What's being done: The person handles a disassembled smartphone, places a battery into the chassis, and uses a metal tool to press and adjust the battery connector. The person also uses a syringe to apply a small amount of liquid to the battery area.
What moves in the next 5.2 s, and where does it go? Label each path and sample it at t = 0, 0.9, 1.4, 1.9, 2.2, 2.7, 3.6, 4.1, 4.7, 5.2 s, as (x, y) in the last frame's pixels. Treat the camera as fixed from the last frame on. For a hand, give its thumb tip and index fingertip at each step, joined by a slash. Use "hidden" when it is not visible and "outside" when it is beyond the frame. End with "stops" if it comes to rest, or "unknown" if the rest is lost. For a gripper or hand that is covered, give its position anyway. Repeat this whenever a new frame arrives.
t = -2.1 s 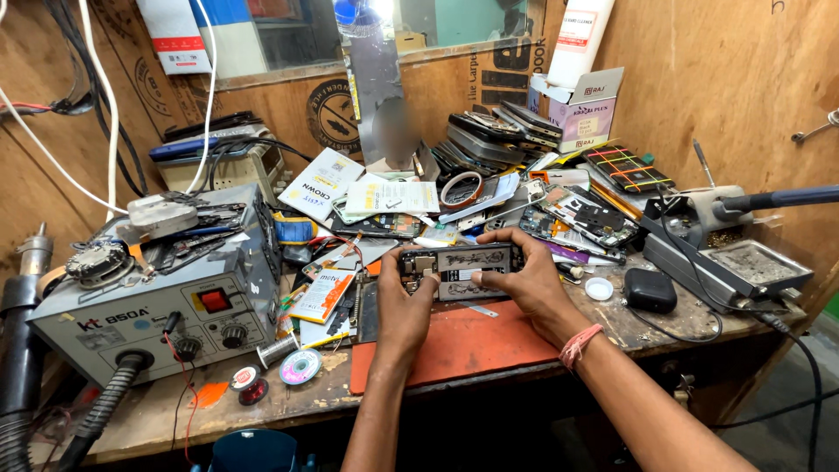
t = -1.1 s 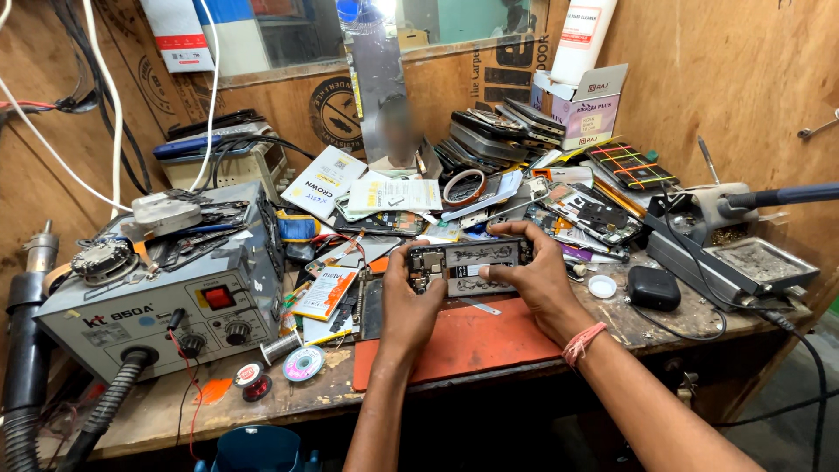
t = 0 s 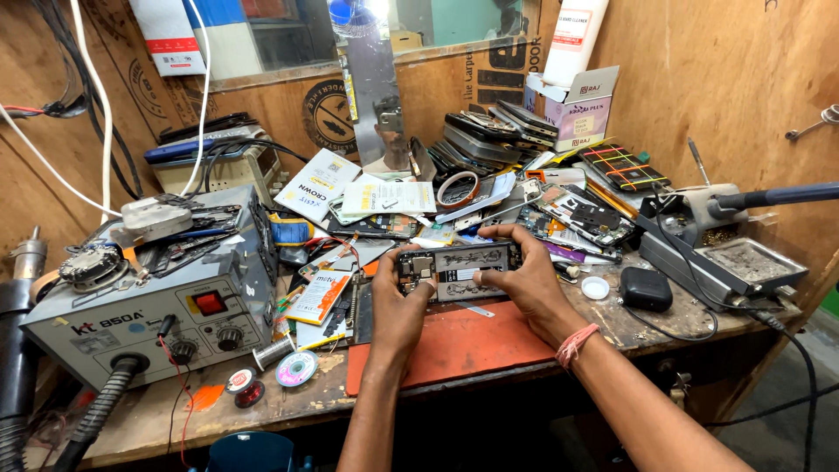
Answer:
disassembled black smartphone: (458, 273) (455, 271) (456, 273) (456, 262) (443, 255) (475, 219) (481, 232) (474, 242) stops
left hand: (432, 283)/(419, 248) (429, 278)/(412, 247) (429, 276)/(410, 246) (434, 270)/(417, 254) (424, 256)/(408, 237) (443, 268)/(444, 236) (446, 292)/(437, 293) (446, 293)/(427, 278) (400, 293)/(383, 288) (465, 278)/(445, 259)
right hand: (473, 279)/(479, 236) (494, 266)/(481, 233) (477, 275)/(477, 240) (480, 264)/(484, 234) (468, 272)/(471, 254) (488, 245)/(495, 235) (488, 254)/(496, 236) (481, 266)/(488, 234) stops

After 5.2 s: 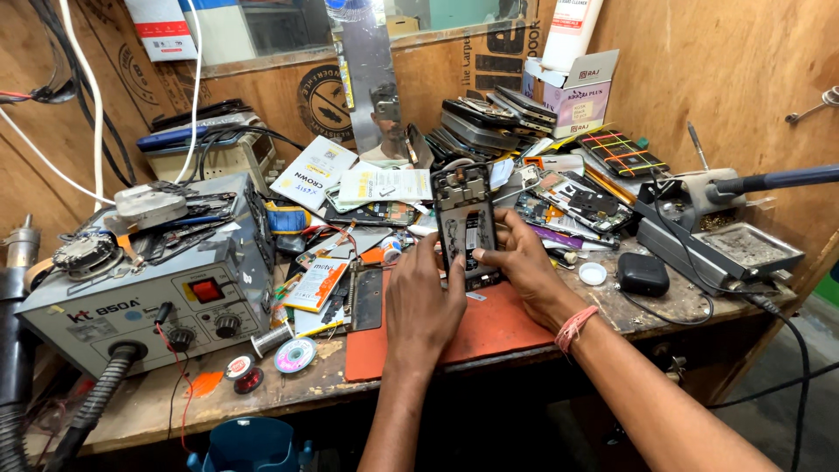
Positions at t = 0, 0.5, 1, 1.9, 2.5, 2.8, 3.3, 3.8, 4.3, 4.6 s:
disassembled black smartphone: (467, 228) (465, 227) (472, 228) (476, 230) (485, 234) (480, 232) stops
left hand: (458, 262)/(439, 244) (455, 266)/(437, 244) (458, 263)/(446, 243) (458, 264)/(448, 237) (460, 267)/(454, 233) (458, 265)/(447, 235) stops
right hand: (473, 254)/(476, 220) (470, 256)/(472, 221) (476, 231)/(475, 213) (482, 220)/(476, 214) (489, 219)/(481, 218) (485, 223)/(478, 217) (485, 220)/(477, 216) (481, 222)/(474, 213) stops

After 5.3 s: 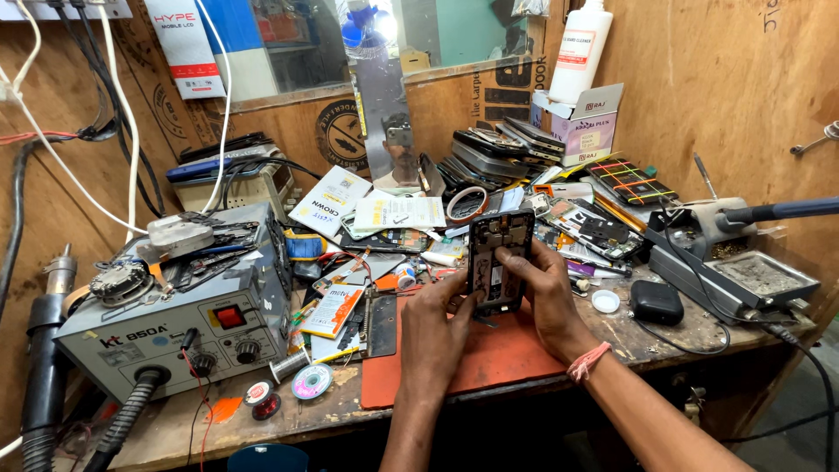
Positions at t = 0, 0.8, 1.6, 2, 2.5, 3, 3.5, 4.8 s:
disassembled black smartphone: (499, 264) (495, 263) (499, 263) (491, 261) (462, 251) (476, 282) (470, 282) (468, 287)
left hand: (478, 296)/(471, 266) (477, 294)/(467, 271) (481, 296)/(475, 268) (477, 296)/(470, 280) (456, 276)/(431, 262) (444, 292)/(420, 251) (447, 289)/(422, 260) (447, 293)/(426, 267)
right hand: (505, 254)/(495, 248) (497, 253)/(491, 247) (505, 251)/(495, 244) (489, 256)/(488, 246) (498, 265)/(498, 256) (512, 271)/(510, 259) (474, 285)/(496, 258) (472, 290)/(497, 265)

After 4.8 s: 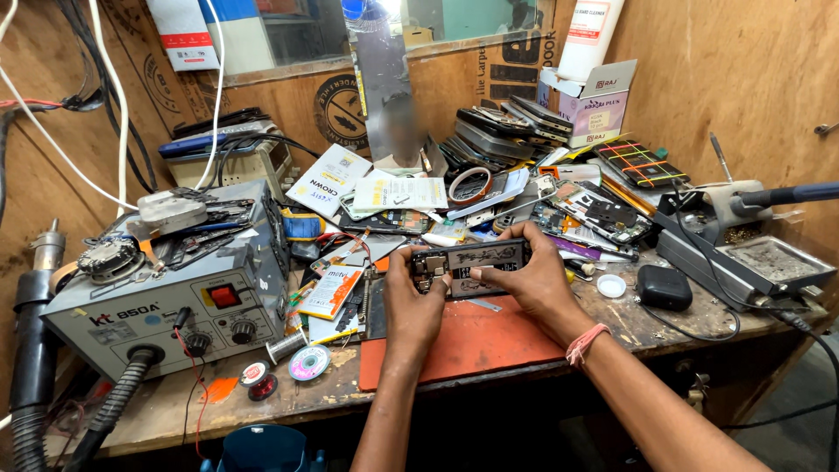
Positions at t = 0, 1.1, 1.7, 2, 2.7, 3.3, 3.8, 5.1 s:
disassembled black smartphone: (469, 270) (474, 265) (472, 266) (472, 265) (463, 257) (428, 241) (426, 245) (424, 248)
thin flat metal blade: (484, 304) (484, 304) (484, 304) (484, 304) (484, 304) (484, 304) (457, 293) (453, 302)
left hand: (448, 276)/(427, 249) (450, 274)/(427, 247) (450, 273)/(425, 246) (450, 272)/(426, 246) (435, 262)/(411, 239) (408, 259)/(367, 235) stops
right hand: (473, 274)/(500, 248) (479, 269)/(504, 242) (478, 269)/(503, 243) (478, 268)/(502, 241) (528, 245)/(521, 223) (480, 283)/(478, 264) (472, 296)/(474, 290) (472, 297)/(474, 296)

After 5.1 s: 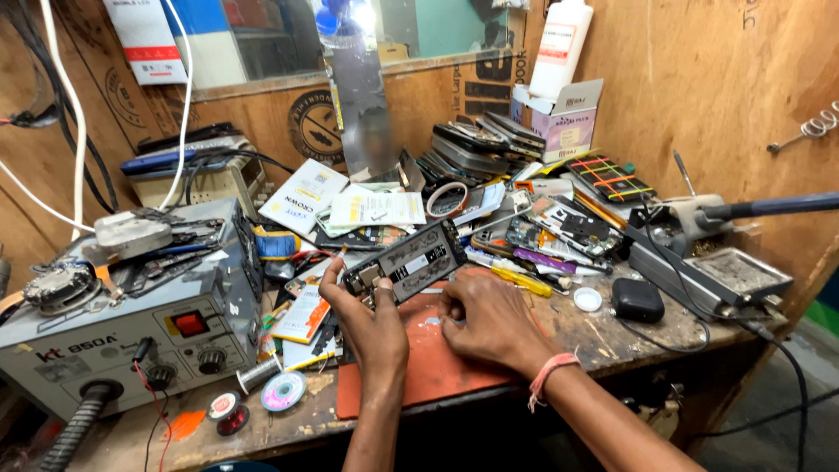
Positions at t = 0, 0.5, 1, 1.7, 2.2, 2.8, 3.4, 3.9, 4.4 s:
disassembled black smartphone: (401, 266) (399, 267) (399, 265) (400, 266) (401, 263) (428, 267) (440, 280) stops
left hand: (382, 279)/(339, 257) (381, 280)/(338, 258) (379, 281)/(338, 259) (379, 281)/(337, 259) (380, 279)/(338, 256) (403, 282)/(374, 256) (413, 287)/(385, 257) (419, 288)/(402, 260) (421, 293)/(399, 261)
right hand: (450, 315)/(452, 314) (442, 317)/(449, 309) (441, 314)/(440, 310) (440, 326)/(431, 322) (449, 328)/(444, 328) (484, 293)/(490, 287) (466, 265)/(478, 250) (465, 276)/(478, 247) (471, 274)/(478, 249)

